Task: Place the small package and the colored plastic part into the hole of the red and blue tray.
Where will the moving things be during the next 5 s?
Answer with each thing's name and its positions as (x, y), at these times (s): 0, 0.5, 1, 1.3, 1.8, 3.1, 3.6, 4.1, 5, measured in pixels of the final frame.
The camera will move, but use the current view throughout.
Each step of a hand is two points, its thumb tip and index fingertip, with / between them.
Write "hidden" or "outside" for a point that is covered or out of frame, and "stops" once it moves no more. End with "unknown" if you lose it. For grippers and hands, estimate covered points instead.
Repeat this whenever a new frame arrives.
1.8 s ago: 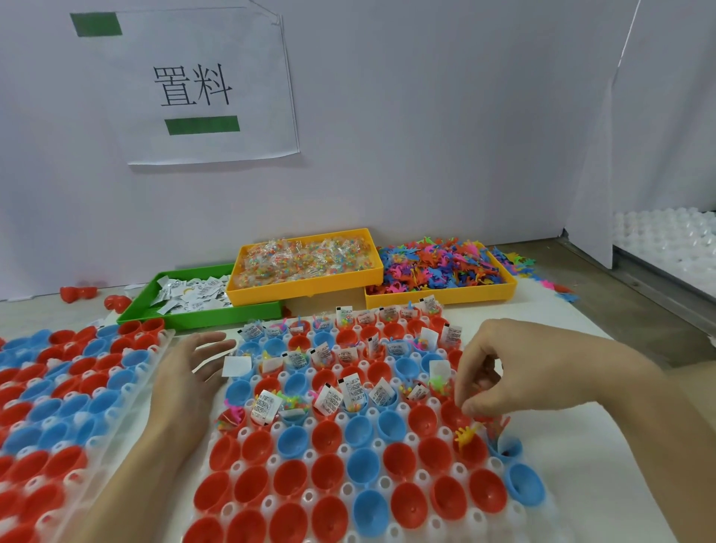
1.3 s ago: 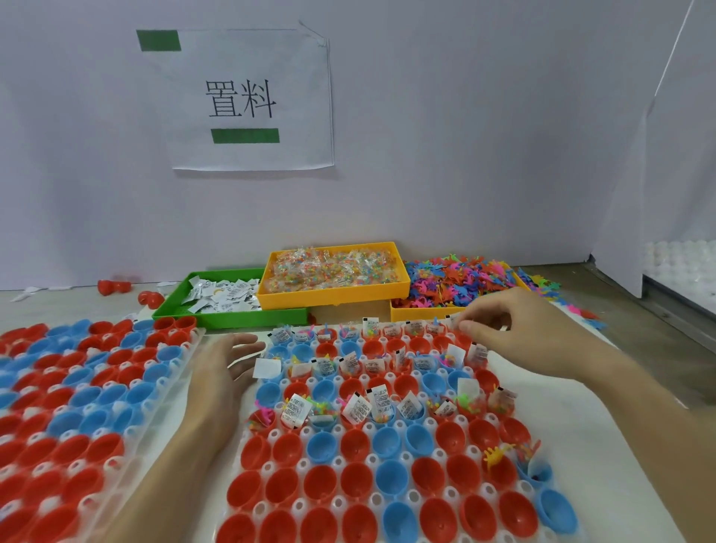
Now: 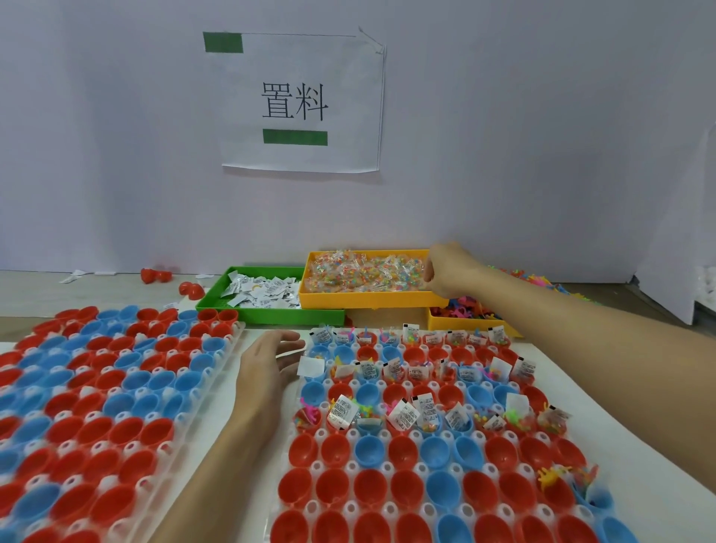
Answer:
clear packet of colored bits: hidden hidden hidden hidden (432, 254) (411, 368) (408, 364) (408, 363) hidden
left hand: (280, 335)/(300, 337) (301, 345)/(295, 356) (310, 359)/(314, 358) (304, 354)/(318, 357) (309, 359)/(324, 360) (396, 372)/(416, 364) (421, 376)/(417, 354) (414, 371)/(413, 352) (382, 342)/(382, 332)
right hand: (437, 281)/(433, 281) (441, 277)/(434, 270) (438, 272)/(432, 262) (442, 268)/(432, 260) (441, 251)/(428, 245) (421, 348)/(410, 356) (424, 361)/(418, 354) (423, 363)/(416, 353) (539, 465)/(540, 468)

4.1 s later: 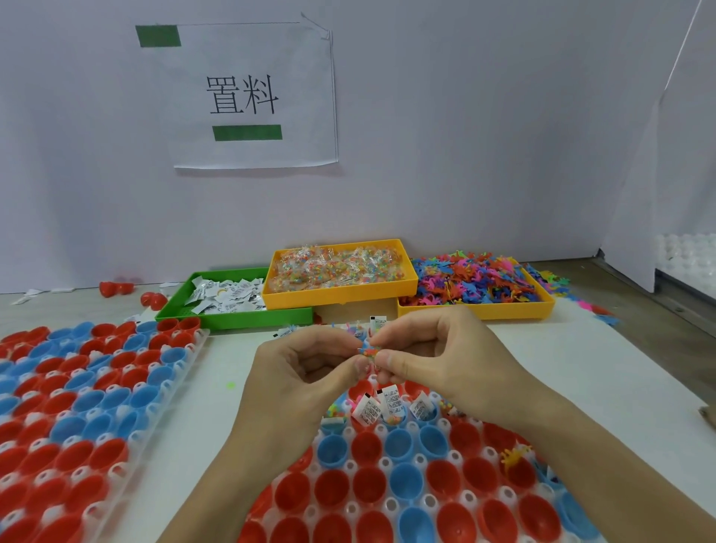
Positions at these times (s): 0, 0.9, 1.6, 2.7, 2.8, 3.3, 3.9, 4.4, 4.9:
clear packet of colored bits: (370, 356) hidden hidden (511, 461) (512, 460) (521, 455) (518, 466) stops
left hand: (367, 365)/(367, 346) (333, 338)/(335, 328) (313, 329)/(320, 320) (307, 327)/(317, 320) (306, 327)/(316, 320) (298, 322)/(313, 321) (232, 290)/(238, 284) (247, 302)/(245, 302) (276, 264)/(270, 264)
right hand: (377, 356)/(370, 346) (499, 447)/(500, 450) (496, 454)/(503, 452) (496, 435)/(498, 437) (499, 433)/(503, 438) (496, 440)/(484, 440) (507, 320)/(494, 313) (515, 321)/(498, 321) (516, 322)/(497, 323)

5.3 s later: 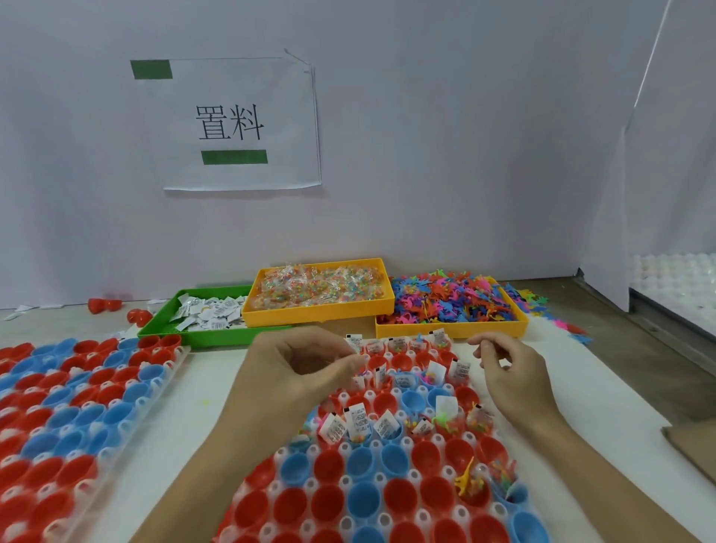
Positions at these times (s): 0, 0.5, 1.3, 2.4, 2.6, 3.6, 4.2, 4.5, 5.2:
blue plastic toy: hidden hidden hidden hidden hidden hidden (469, 296) (468, 294) (421, 402)
small white sachet: hidden (403, 408) (473, 475) (480, 478) stops
left hand: (362, 367)/(360, 363) (407, 421)/(417, 399) (480, 475)/(498, 474) (495, 482)/(475, 458) (374, 367)/(374, 370) (208, 353)/(236, 355) stops
right hand: (485, 343)/(467, 343) (483, 341)/(465, 342) (479, 342)/(464, 341) (481, 343)/(467, 341) (481, 343)/(466, 340) (438, 306)/(441, 303) (476, 289)/(469, 287) (474, 288)/(472, 285) (423, 395)/(414, 393)

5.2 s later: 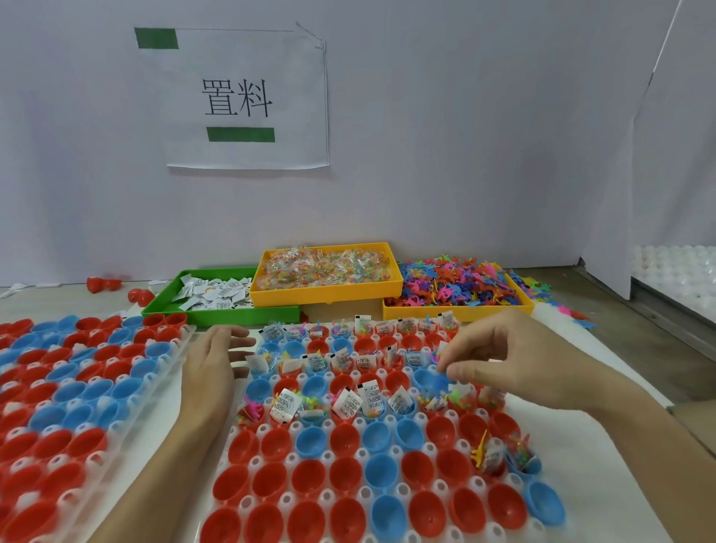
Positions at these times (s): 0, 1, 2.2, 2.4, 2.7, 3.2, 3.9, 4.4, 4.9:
blue plastic toy: (439, 377) (452, 461) stops
clear packet of colored bits: hidden hidden hidden hidden (338, 265) (406, 320) (449, 454) (448, 463) (449, 453)
right hand: (441, 371)/(433, 367) (439, 446)/(430, 441) (341, 265)/(342, 262) (329, 275)/(331, 266) (340, 257)/(338, 258) (404, 310)/(402, 308) (441, 447)/(448, 438) (439, 459)/(446, 451) (439, 439)/(440, 440)

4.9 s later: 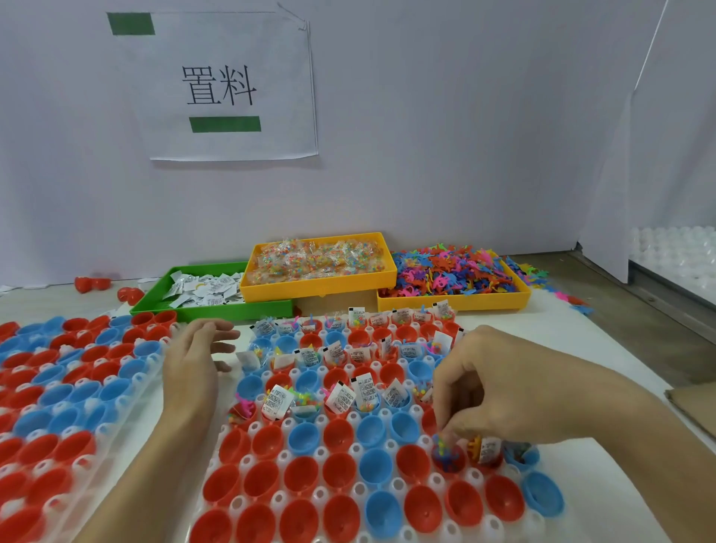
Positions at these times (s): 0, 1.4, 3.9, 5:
clear packet of colored bits: (444, 447) (381, 358) (446, 457) (446, 457)
left hand: (208, 327)/(235, 328) (385, 369)/(390, 361) (240, 280)/(253, 283) (224, 277)/(225, 277)
right hand: (434, 432)/(435, 433) (389, 353)/(379, 348) (420, 437)/(412, 431) (434, 326)/(425, 326)

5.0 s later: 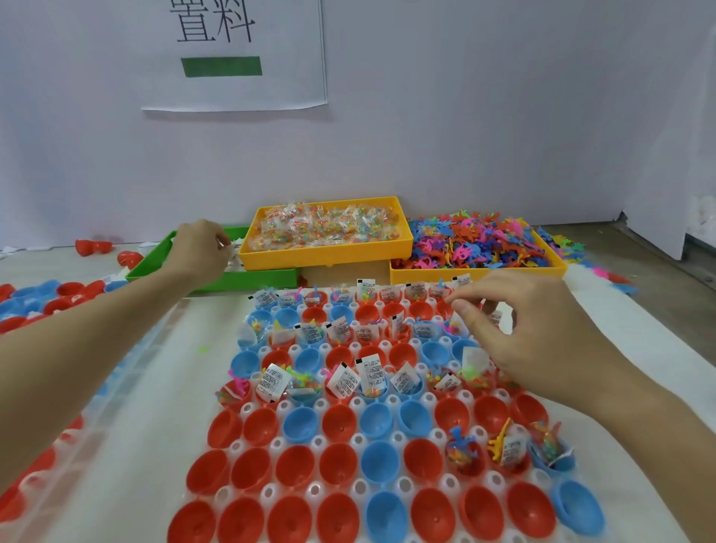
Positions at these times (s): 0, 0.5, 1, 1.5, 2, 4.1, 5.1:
small white sachet: hidden hidden (224, 254) (230, 243) (266, 221) hidden hidden
left hand: (225, 242)/(226, 242) (212, 244)/(213, 263) (218, 253)/(218, 249) (230, 243)/(222, 240) (271, 211)/(263, 225) unknown
right hand: (455, 305)/(444, 304) (457, 292)/(441, 294) (495, 286)/(481, 287) (488, 294)/(476, 292) (483, 297)/(466, 297) unknown

